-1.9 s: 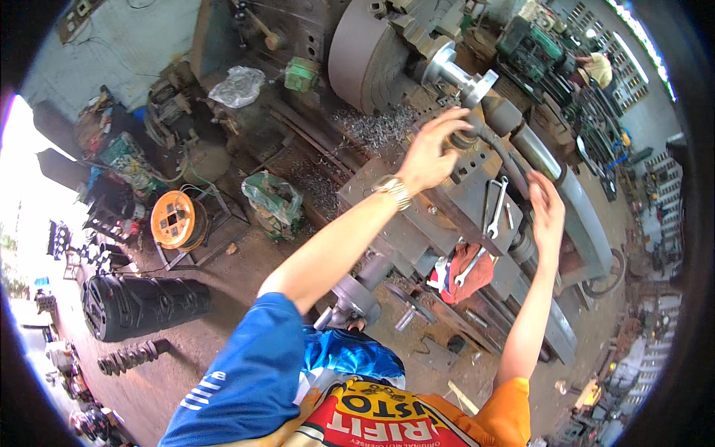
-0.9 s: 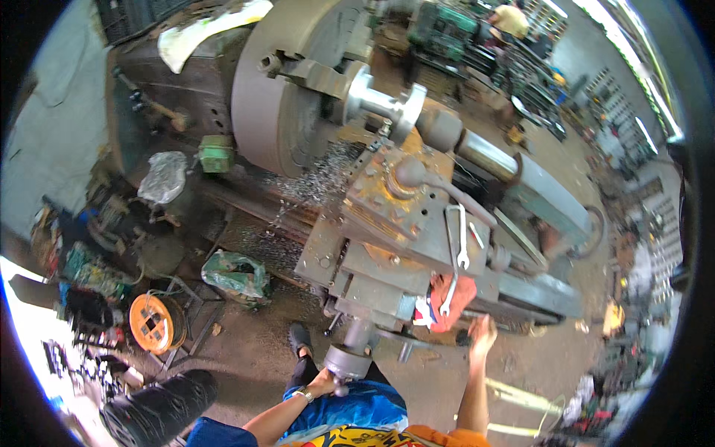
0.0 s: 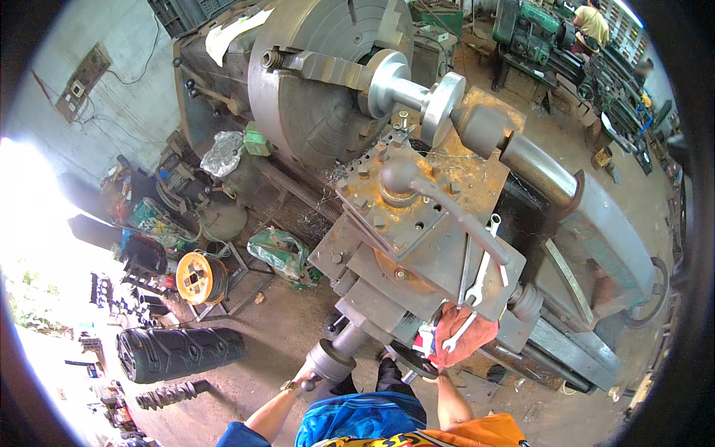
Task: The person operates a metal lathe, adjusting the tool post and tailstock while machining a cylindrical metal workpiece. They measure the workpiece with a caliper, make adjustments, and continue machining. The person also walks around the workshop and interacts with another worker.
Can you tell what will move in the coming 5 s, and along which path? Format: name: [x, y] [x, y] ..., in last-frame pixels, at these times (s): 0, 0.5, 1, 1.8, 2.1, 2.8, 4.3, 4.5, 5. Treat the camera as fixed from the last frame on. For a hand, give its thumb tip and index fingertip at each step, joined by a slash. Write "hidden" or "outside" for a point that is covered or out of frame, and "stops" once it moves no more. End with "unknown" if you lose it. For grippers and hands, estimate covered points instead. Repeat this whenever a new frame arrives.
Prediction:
left hand: [340, 375]/[339, 362] [337, 374]/[338, 361] [299, 328]/[304, 324] [333, 348]/[335, 348] [315, 373]/[317, 377] outside outside outside outside
right hand: [430, 348]/[424, 349] [440, 358]/[432, 359] [421, 399]/[419, 397] [309, 435]/[307, 431] [306, 446]/[304, 441] outside unknown

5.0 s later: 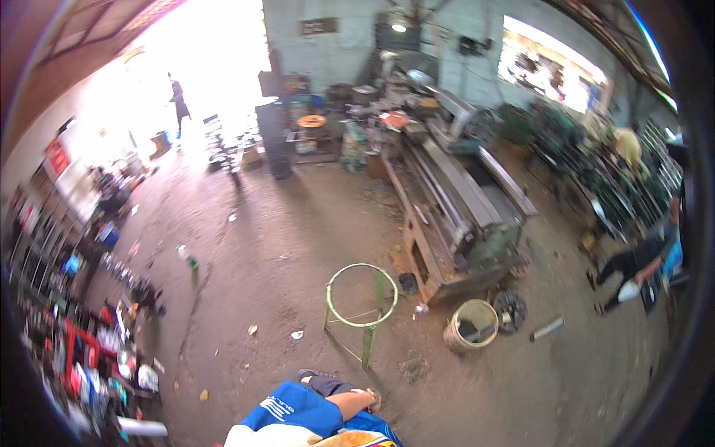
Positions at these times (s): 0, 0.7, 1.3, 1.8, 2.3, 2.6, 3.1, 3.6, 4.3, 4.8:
left hand: [372, 419]/[372, 413] [480, 432]/[480, 432] [553, 407]/[546, 407] [595, 387]/[591, 387] [613, 364]/[609, 366] [617, 348]/[613, 352] [641, 317]/[632, 321] [642, 291]/[638, 294] [644, 260]/[640, 262] [641, 242]/[639, 245]
right hand: outside [501, 438]/[494, 435] outside unknown

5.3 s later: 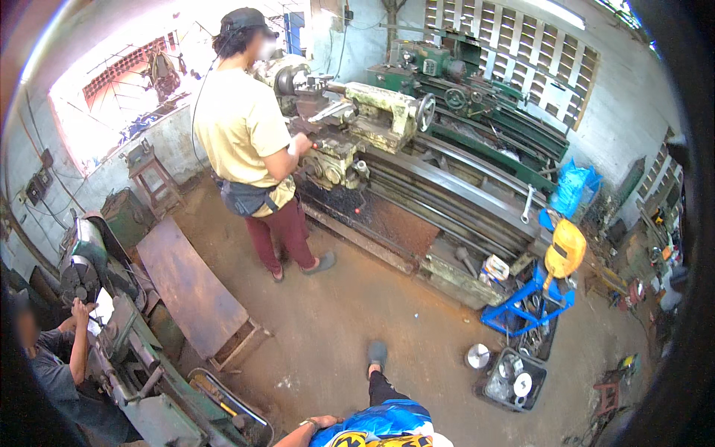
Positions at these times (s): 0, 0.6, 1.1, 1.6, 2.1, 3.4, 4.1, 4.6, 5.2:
steel vernier caliper: [331, 110] [331, 110] [331, 110] [331, 110] [325, 119] [443, 263] outside hidden hidden
left hand: [343, 421]/[343, 423] [347, 321]/[341, 319] [339, 261]/[338, 264] [326, 108]/[327, 107] [313, 125]/[309, 132] [388, 261]/[396, 264] outside unknown
right hand: [433, 427]/[431, 430] [382, 241]/[381, 244] [392, 252]/[391, 255] [375, 217]/[377, 221] [381, 211]/[381, 215] [442, 255]/[437, 252] outside unknown

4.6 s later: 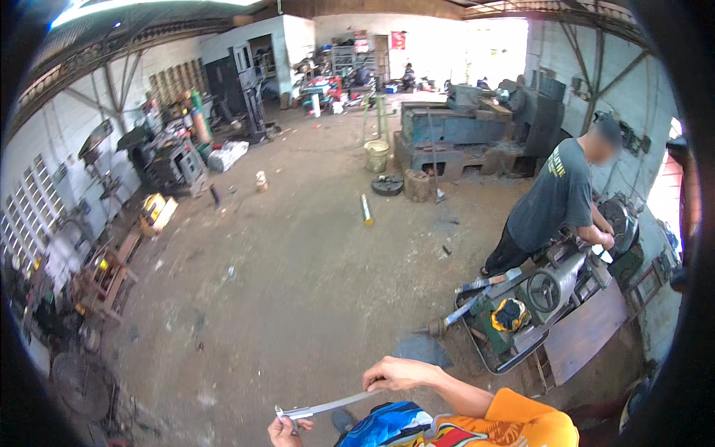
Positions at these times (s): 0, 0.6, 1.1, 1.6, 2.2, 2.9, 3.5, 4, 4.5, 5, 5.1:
steel vernier caliper: [347, 400] [300, 270] [287, 196] [284, 155] [299, 123] [309, 103] [329, 84] [345, 78] [367, 73] [387, 73] [392, 73]
left hand: [285, 416]/[301, 412] [264, 256]/[275, 266] [263, 191]/[271, 195] [271, 151]/[273, 157] [285, 122]/[287, 125] [302, 99]/[302, 102] [316, 85]/[318, 90] [341, 75]/[341, 78] [363, 70]/[363, 73] [384, 71]/[385, 73] [390, 70]/[390, 72]
right hand: [372, 393]/[370, 390] [334, 242]/[335, 233] [272, 194]/[271, 190] [273, 151]/[276, 149] [289, 121]/[289, 120] [308, 102]/[310, 101] [329, 84]/[328, 83] [345, 77]/[346, 78] [367, 73]/[368, 74] [388, 73]/[390, 74] [391, 74]/[393, 75]

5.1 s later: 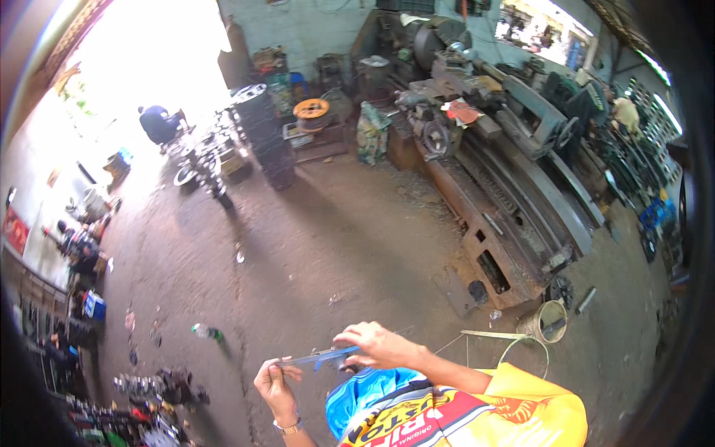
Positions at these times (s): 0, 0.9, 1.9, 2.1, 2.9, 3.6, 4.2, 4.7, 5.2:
steel vernier caliper: [337, 353] [360, 137] [386, 65] [409, 45] [466, 43] [468, 56] [469, 55] stops
left hand: [270, 363]/[285, 363] [314, 152]/[318, 159] [359, 58]/[359, 65] [382, 40]/[385, 46] [453, 41]/[454, 41] [459, 54]/[459, 56] stops
right hand: [350, 360]/[340, 342] [358, 143]/[361, 135] [399, 76]/[400, 66] [431, 54]/[431, 45] [481, 47]/[479, 41] [477, 59]/[473, 55] stops

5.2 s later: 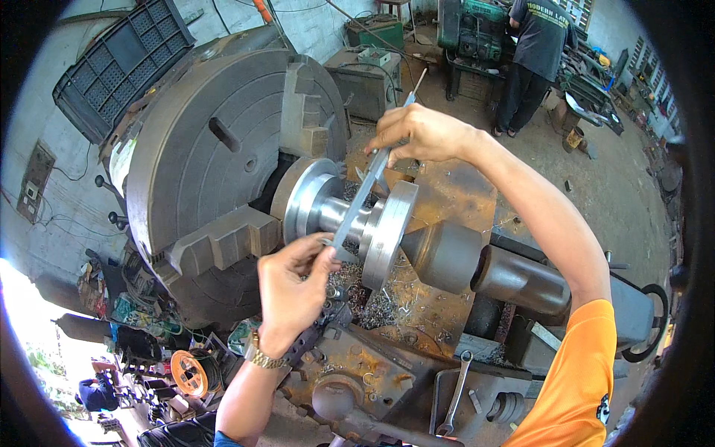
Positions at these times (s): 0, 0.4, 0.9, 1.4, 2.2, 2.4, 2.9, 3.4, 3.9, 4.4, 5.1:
steel vernier caliper: [368, 182] [349, 194] outside hidden hidden hidden hidden hidden hidden hidden hidden
left hand: [329, 251]/[331, 238] [212, 286]/[218, 267] outside unknown
right hand: [392, 168]/[370, 148] [410, 187]/[365, 142] unknown

